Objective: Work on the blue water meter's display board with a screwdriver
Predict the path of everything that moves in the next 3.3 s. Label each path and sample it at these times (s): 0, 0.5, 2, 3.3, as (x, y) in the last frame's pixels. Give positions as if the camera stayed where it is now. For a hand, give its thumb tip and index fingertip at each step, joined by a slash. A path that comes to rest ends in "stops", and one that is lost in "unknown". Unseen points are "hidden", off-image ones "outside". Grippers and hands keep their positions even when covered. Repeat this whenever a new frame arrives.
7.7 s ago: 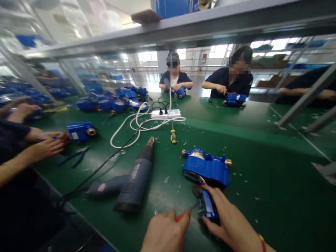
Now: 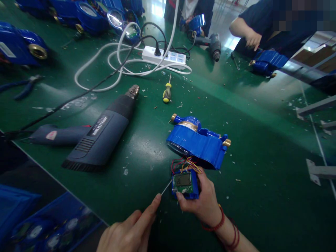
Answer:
orange-handled screwdriver: (156, 200) (149, 194) (151, 189) (151, 186)
left hand: (148, 221)/(160, 196) (130, 215)/(159, 189) (142, 201)/(158, 187) (139, 195)/(160, 184)
right hand: (180, 192)/(187, 167) (181, 190)/(189, 165) (184, 187)/(189, 164) (185, 187)/(191, 165)

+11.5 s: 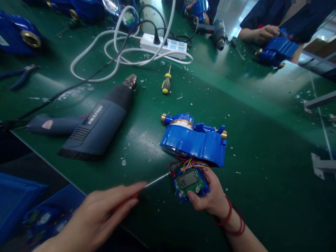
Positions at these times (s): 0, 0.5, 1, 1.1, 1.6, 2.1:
orange-handled screwdriver: (138, 192) (134, 178) (135, 165) (132, 167) stops
blue meter display module with green LCD board: (190, 183) (180, 196) (198, 197) (198, 198) (191, 201) (192, 201)
left hand: (135, 204)/(145, 186) (124, 193)/(134, 176) (133, 178)/(149, 167) (145, 188)/(160, 178) (169, 199)/(177, 194) (161, 194)/(174, 189)
right hand: (187, 192)/(189, 167) (189, 204)/(174, 182) (195, 212)/(203, 178) (194, 217)/(205, 178) (186, 222)/(197, 181) (189, 222)/(199, 180)

